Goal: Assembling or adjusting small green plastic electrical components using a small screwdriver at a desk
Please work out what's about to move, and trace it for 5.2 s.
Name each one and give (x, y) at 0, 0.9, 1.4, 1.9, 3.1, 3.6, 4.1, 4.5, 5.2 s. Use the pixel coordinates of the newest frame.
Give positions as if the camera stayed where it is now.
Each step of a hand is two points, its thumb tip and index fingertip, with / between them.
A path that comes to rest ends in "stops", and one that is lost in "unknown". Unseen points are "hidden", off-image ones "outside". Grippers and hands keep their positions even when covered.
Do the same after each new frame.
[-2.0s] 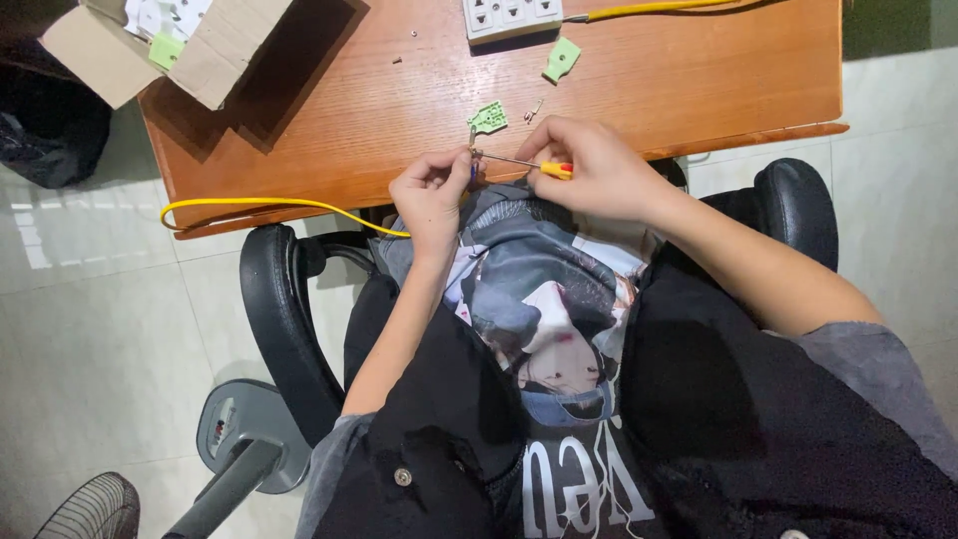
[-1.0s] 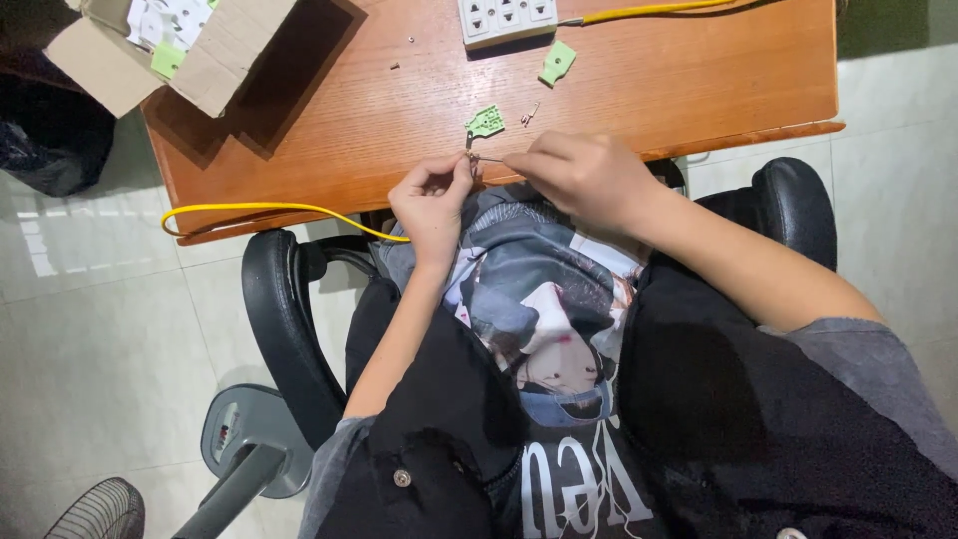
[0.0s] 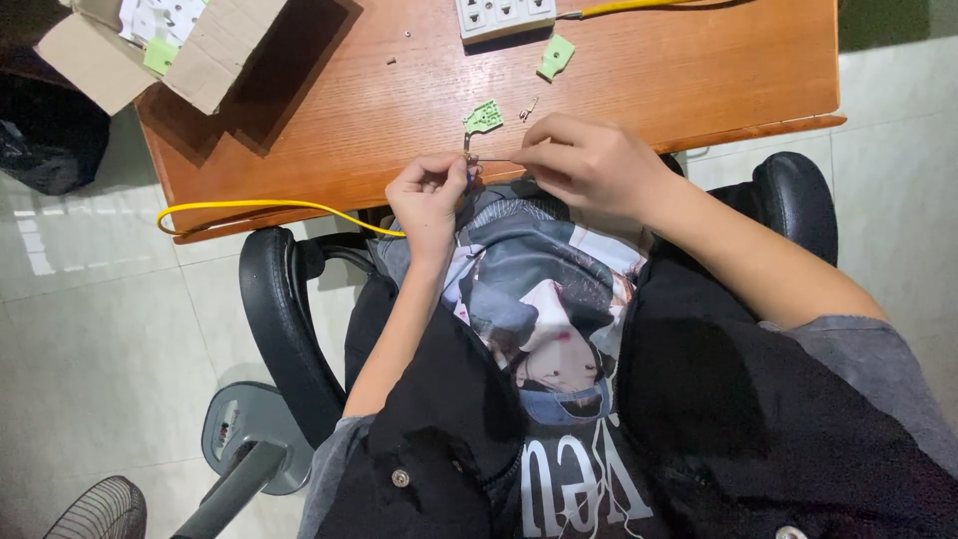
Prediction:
left hand: (466, 155)/(458, 150) (466, 154)/(460, 152) (464, 154)/(458, 154) (468, 153)/(460, 151) (466, 158)/(460, 151) (474, 158)/(469, 150) (480, 165)/(473, 153) (479, 164)/(473, 154) (480, 176)/(472, 145)
right hand: (534, 161)/(520, 163) (527, 184)/(532, 139) (526, 151)/(513, 168) (529, 158)/(524, 140) (531, 158)/(526, 157) (540, 171)/(531, 141) (540, 161)/(529, 156) (545, 138)/(531, 150) (549, 148)/(543, 130)

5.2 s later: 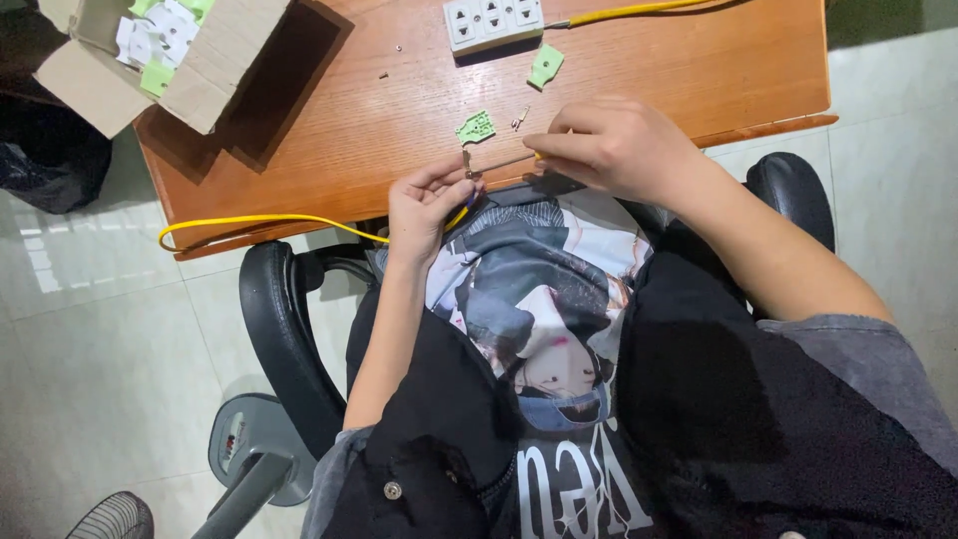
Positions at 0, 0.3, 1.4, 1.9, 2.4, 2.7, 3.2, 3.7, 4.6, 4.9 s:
yellow and red screwdriver: (534, 156) (532, 153) (534, 155) (532, 162) (530, 162) (530, 165) (525, 177) (525, 174) (522, 170) (521, 178)
left hand: (472, 186)/(464, 155) (462, 178)/(465, 165) (464, 175)/(469, 166) (463, 171)/(467, 163) (461, 183)/(463, 165) stops
right hand: (539, 157)/(532, 140) (540, 153)/(527, 140) (542, 152)/(530, 142) (535, 159)/(534, 151) (536, 160)/(531, 150) (536, 162)/(528, 152) (527, 179)/(530, 174) (526, 178)/(529, 168) (522, 183)/(526, 164) (519, 187)/(511, 183)

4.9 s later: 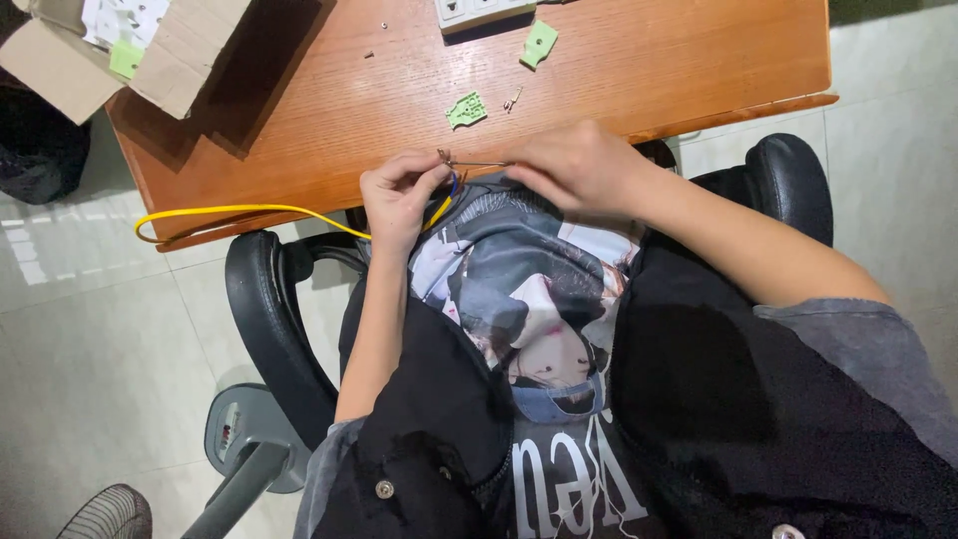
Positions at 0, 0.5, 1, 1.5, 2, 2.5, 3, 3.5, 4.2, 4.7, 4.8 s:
left hand: (451, 167)/(444, 156) (454, 166)/(447, 155) (457, 170)/(449, 161) (463, 172)/(455, 161) (459, 161)/(453, 145) (462, 163)/(454, 144) (457, 160)/(453, 146) (462, 166)/(454, 136) (449, 156)/(444, 142) (454, 175)/(448, 161) (456, 177)/(450, 163)
right hand: (513, 174)/(505, 170) (518, 178)/(508, 148) (507, 167)/(500, 167) (515, 163)/(505, 178) (514, 155)/(497, 157) (515, 151)/(504, 162) (513, 155)/(500, 164) (514, 164)/(501, 152) (514, 170)/(511, 166) (520, 168)/(506, 155) (519, 172)/(501, 158)

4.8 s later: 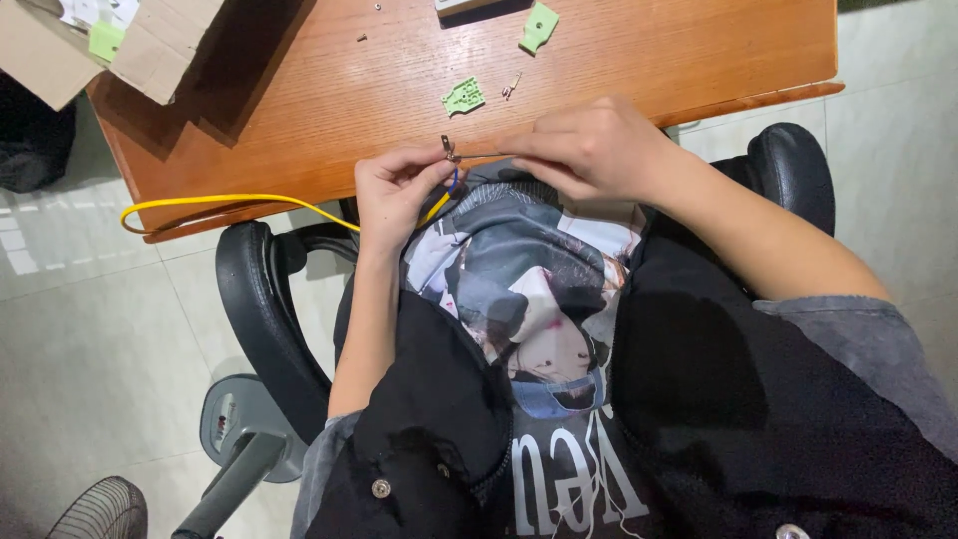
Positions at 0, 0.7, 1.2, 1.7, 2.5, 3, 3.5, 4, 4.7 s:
yellow and red screwdriver: (518, 153) (526, 135) (525, 82) (550, 53) (491, 89) (487, 79) (515, 51) (546, 61) (528, 81)
yellow electrical cable: (244, 196) (247, 195) (245, 191) (262, 173) (265, 177) (264, 175) (264, 173) (262, 167) (260, 165)
metal plug prong: (448, 147) (452, 132) (441, 102) (445, 93) (453, 79) stops
left hand: (452, 167)/(446, 152) (451, 156)/(450, 132) (452, 128)/(444, 106) (454, 97)/(461, 89) (436, 92)/(440, 89) (446, 88)/(446, 89) (444, 93)/(451, 91) (449, 93)/(451, 95) (424, 107)/(416, 89)
right hand: (517, 162)/(499, 148) (519, 141)/(510, 139) (537, 83)/(552, 126) (540, 67)/(551, 63) (470, 115)/(484, 81) (477, 87)/(476, 79) (507, 59)/(498, 58) (528, 65)/(528, 57) (518, 94)/(520, 87)

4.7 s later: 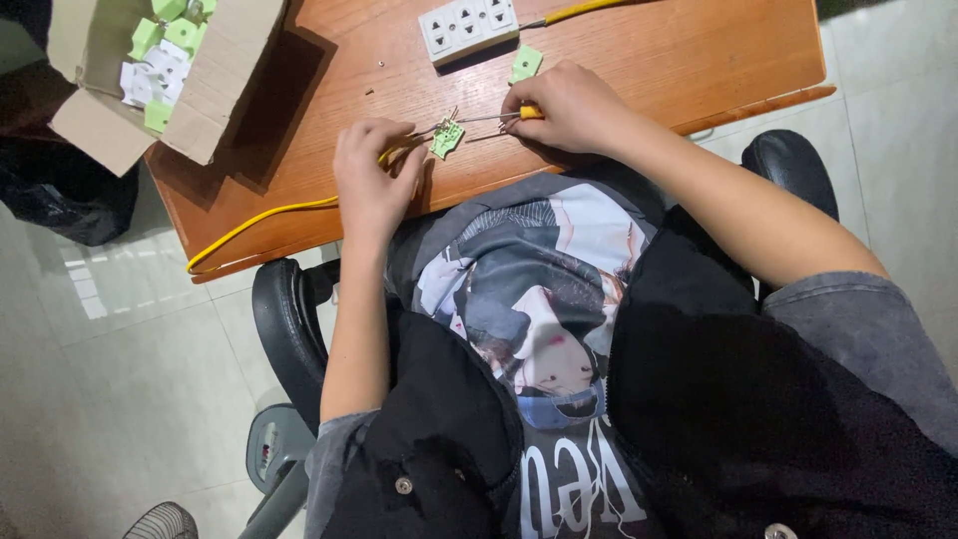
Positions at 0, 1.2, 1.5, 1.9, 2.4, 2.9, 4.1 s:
yellow and red screwdriver: (518, 114) (484, 118) (487, 123) (486, 125) (491, 121) (477, 126) (471, 145)
metal plug prong: (503, 126) hidden hidden (469, 149) (470, 149) hidden (458, 161)
left hand: (422, 146)/(414, 132) (432, 139)/(435, 138) (450, 157)/(441, 137) (450, 152)/(428, 134) (432, 149)/(434, 149) (437, 158)/(441, 157) (453, 165)/(451, 151)
right hand: (509, 126)/(512, 120) (473, 144)/(471, 134) (469, 152)/(475, 141) (468, 156)/(473, 146) (472, 154)/(472, 142) (461, 157)/(464, 143) (465, 159)/(463, 147)

